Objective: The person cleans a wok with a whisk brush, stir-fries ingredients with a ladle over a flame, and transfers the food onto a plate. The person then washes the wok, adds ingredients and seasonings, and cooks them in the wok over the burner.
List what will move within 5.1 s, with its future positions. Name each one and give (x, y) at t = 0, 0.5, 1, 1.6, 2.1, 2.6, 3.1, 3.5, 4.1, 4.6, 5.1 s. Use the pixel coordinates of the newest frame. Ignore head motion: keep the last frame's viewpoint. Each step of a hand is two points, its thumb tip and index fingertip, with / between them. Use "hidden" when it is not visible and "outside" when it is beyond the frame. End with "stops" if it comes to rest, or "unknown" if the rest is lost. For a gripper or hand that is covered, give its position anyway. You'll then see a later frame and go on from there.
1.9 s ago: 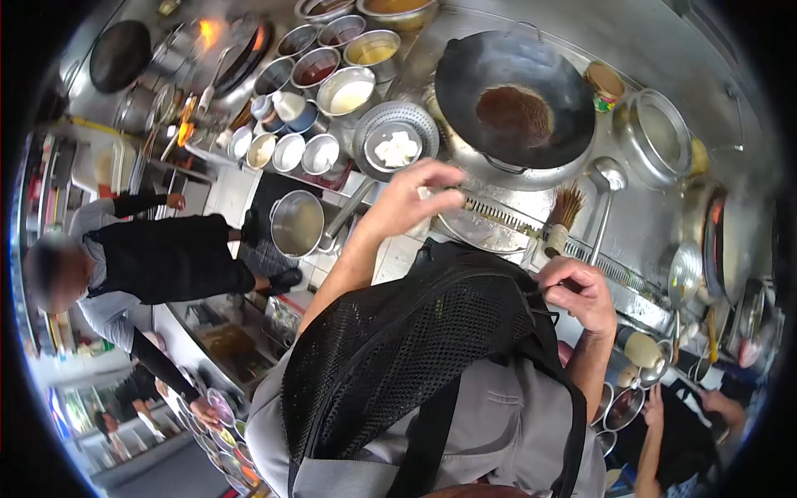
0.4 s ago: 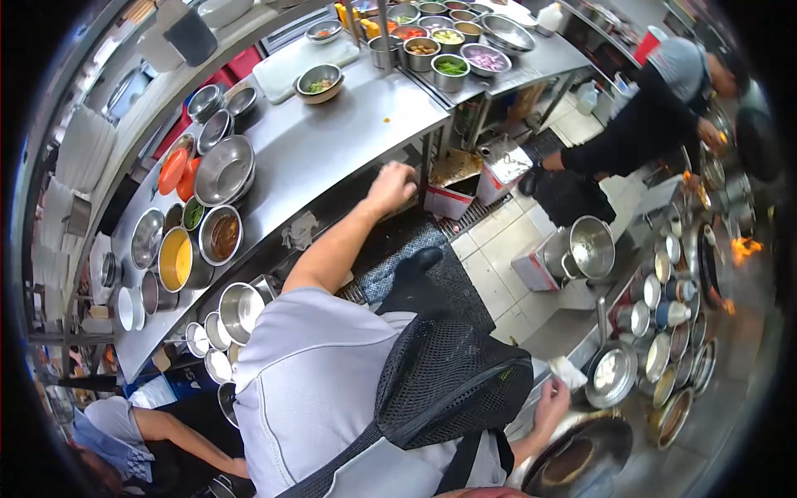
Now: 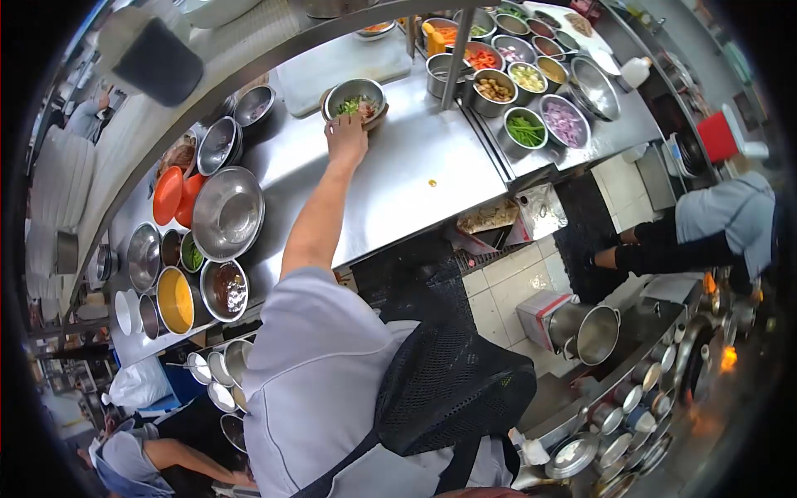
white folded cloth: (533, 451) (533, 451) (533, 451) (533, 451) (533, 451) (533, 451) (533, 451) (533, 451) (547, 471) (528, 497) outside
steel bowl of chopped green vegetables and meat: (355, 103) (378, 120) (378, 120) (378, 120) (387, 128) (414, 182) hidden hidden hidden hidden hidden
left hand: (363, 131)/(358, 118) (432, 132)/(428, 117) (495, 91)/(495, 92) (515, 81)/(516, 75) (386, 115)/(388, 110) (497, 258)/(490, 252) (514, 471)/(521, 475) (534, 453)/(553, 445) (550, 475)/(548, 468) (544, 494)/(529, 496) outside
right hand: (498, 388)/(500, 380) (523, 317)/(527, 314) (508, 369)/(513, 367) (509, 362)/(513, 361) (506, 338)/(510, 335) (471, 403)/(480, 398) (400, 497)/outside (411, 495)/outside outside outside outside

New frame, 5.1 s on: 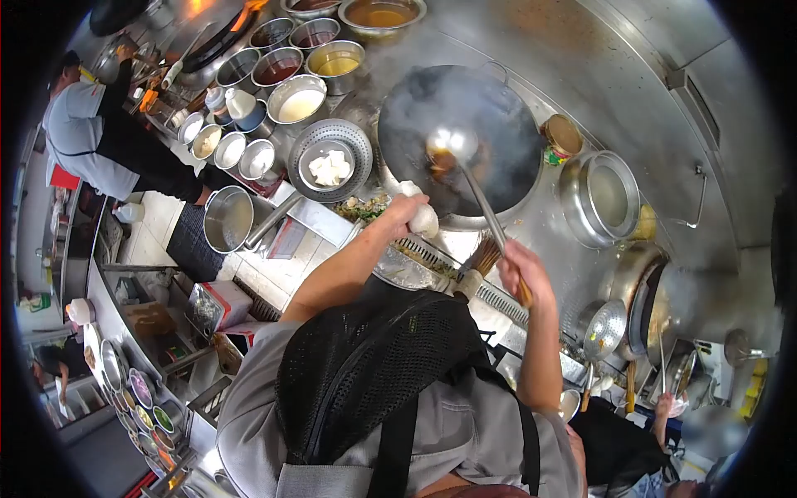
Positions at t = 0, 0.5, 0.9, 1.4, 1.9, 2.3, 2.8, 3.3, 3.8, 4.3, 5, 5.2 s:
large black wok: (460, 142) (459, 141) (458, 143) (460, 141) (461, 141) (462, 142) (461, 142) (438, 156) (432, 137) (462, 143) stops
long steel ladle: (476, 190) (458, 176) (518, 204) (538, 283) (547, 298) (546, 299) (553, 248) (468, 106) (408, 40) (580, 127) (624, 256) (627, 267)
white folded cloth: (420, 213) (420, 212) (421, 213) (421, 215) (419, 213) (417, 212) (417, 214) (356, 235) (347, 244) (393, 242) (423, 214) (424, 215)
left hand: (426, 195)/(427, 198) (424, 200)/(425, 200) (425, 200)/(424, 196) (424, 198)/(424, 198) (423, 196)/(423, 197) (422, 196)/(421, 197) (422, 199)/(424, 196) (364, 220)/(369, 224) (353, 229)/(368, 228) (395, 226)/(400, 223) (426, 198)/(425, 198) (424, 197)/(422, 198)
right hand: (508, 246)/(497, 235) (488, 247)/(485, 232) (508, 304)/(526, 285) (494, 343)/(516, 332) (490, 338)/(516, 326) (490, 339)/(517, 329) (505, 325)/(534, 309) (496, 182)/(507, 146) (482, 92)/(461, 47) (580, 233)/(598, 204) (618, 266)/(619, 276) (624, 293)/(619, 291)

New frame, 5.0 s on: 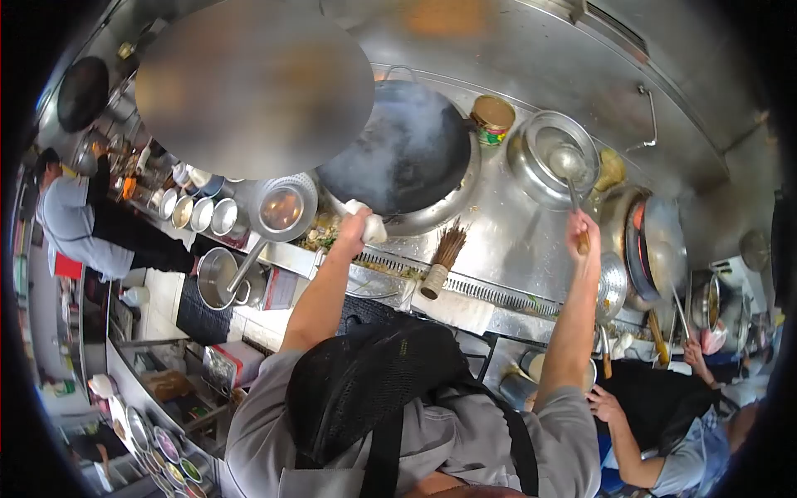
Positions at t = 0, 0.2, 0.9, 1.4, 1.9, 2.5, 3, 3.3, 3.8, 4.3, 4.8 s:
large black wok: (394, 147) (394, 148) (391, 148) (388, 147) (385, 148) (387, 150) (381, 147) (385, 147) (382, 165) (458, 168) (397, 142)
long steel ladle: (573, 193) (565, 194) (507, 235) (493, 239) stops
white folded cloth: (369, 223) (372, 224) (366, 220) (373, 226) (378, 233) (378, 239) (369, 233) (366, 231) (371, 246) (376, 246) (361, 237)
bamboo whisk brush: (442, 263) (442, 263) (442, 263) (455, 254) (433, 200) (416, 149) (401, 127) (407, 182) (470, 304) (489, 182) (454, 172)
left hand: (367, 208)/(369, 209) (366, 209)/(368, 211) (358, 208)/(356, 203) (363, 207)/(362, 204) (360, 212)/(362, 205) (359, 215)/(363, 208) (353, 208)/(358, 207) (356, 209)/(360, 206) (367, 226)/(368, 227) (398, 254)/(378, 217) (357, 218)/(343, 203)
right hand: (579, 209)/(584, 219) (585, 229)/(577, 228) (495, 300)/(512, 280) (443, 262)/(472, 252) (423, 225)/(445, 208) (411, 161)/(423, 160) (389, 142)/(402, 144) (416, 188)/(420, 185) (461, 331)/(484, 314) (501, 173)/(493, 169) (456, 199)/(467, 176)

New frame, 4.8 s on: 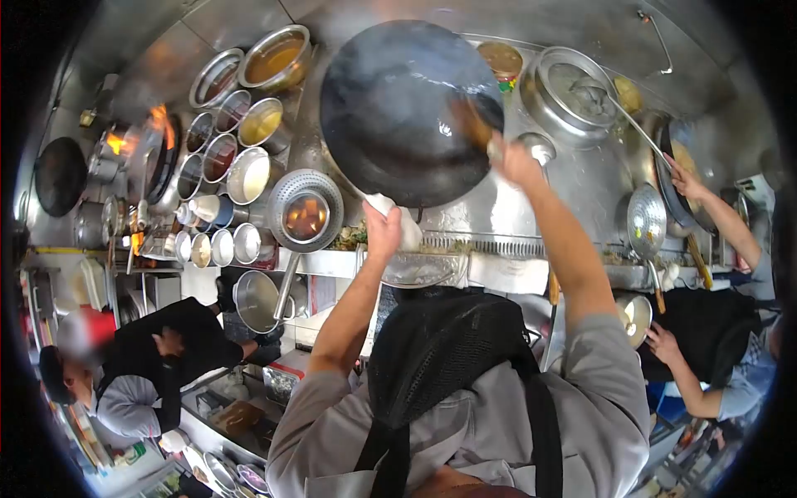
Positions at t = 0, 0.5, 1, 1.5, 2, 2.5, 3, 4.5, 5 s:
large black wok: (411, 115) (403, 127) (471, 131) (397, 125) stops
long steel ladle: (543, 187) (543, 187) (543, 187) (543, 187) (543, 187) (543, 187) (545, 177) (448, 192) (427, 208)
white folded cloth: (400, 224) (394, 217) (442, 259) (403, 212) (343, 248) (344, 263) stops
bamboo whisk brush: (479, 132) (541, 250) (449, 187) outside (522, 70) (488, 239) stops
left hand: (394, 208)/(372, 195) (391, 201)/(392, 198) (436, 251)/(413, 227) (388, 195)/(377, 199) (340, 236)/(333, 226) (341, 265)/(319, 256) (364, 362)/(361, 366) (347, 344)/(345, 342) (344, 453)/(344, 452)
right hand: (490, 161)/(495, 134) (527, 281)/(551, 259) (438, 201)/(445, 163) (429, 29)/(458, 8) (499, 106)/(521, 85) (531, 228)/(547, 213) (542, 216)/(550, 196) (516, 256)/(508, 245) (477, 246)/(482, 243)

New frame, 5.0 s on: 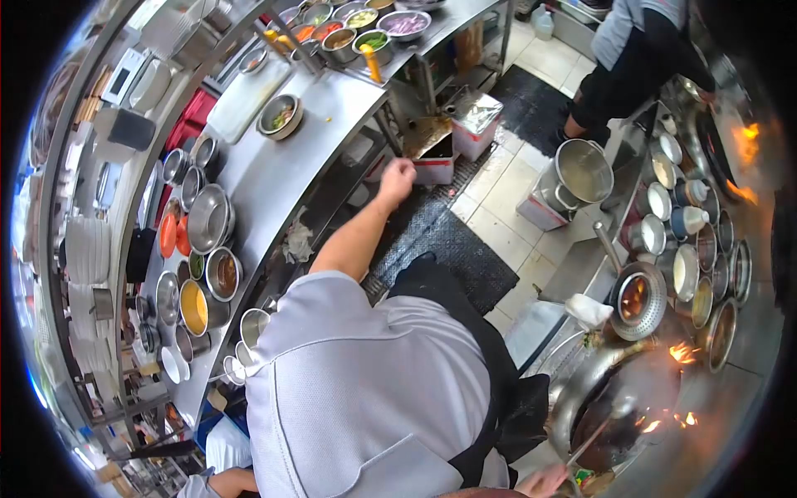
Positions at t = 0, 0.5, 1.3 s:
long steel ladle: (598, 432) (606, 406) (615, 445)
steel bowl of chopped green vegetables and meat: (279, 117) (284, 122) (603, 250)
left hand: (411, 167)/(409, 166) (272, 126)/(264, 138) (585, 259)/(596, 246)
right hand: (561, 457)/(557, 456) (581, 417)/(576, 422) (565, 432)/(575, 438)

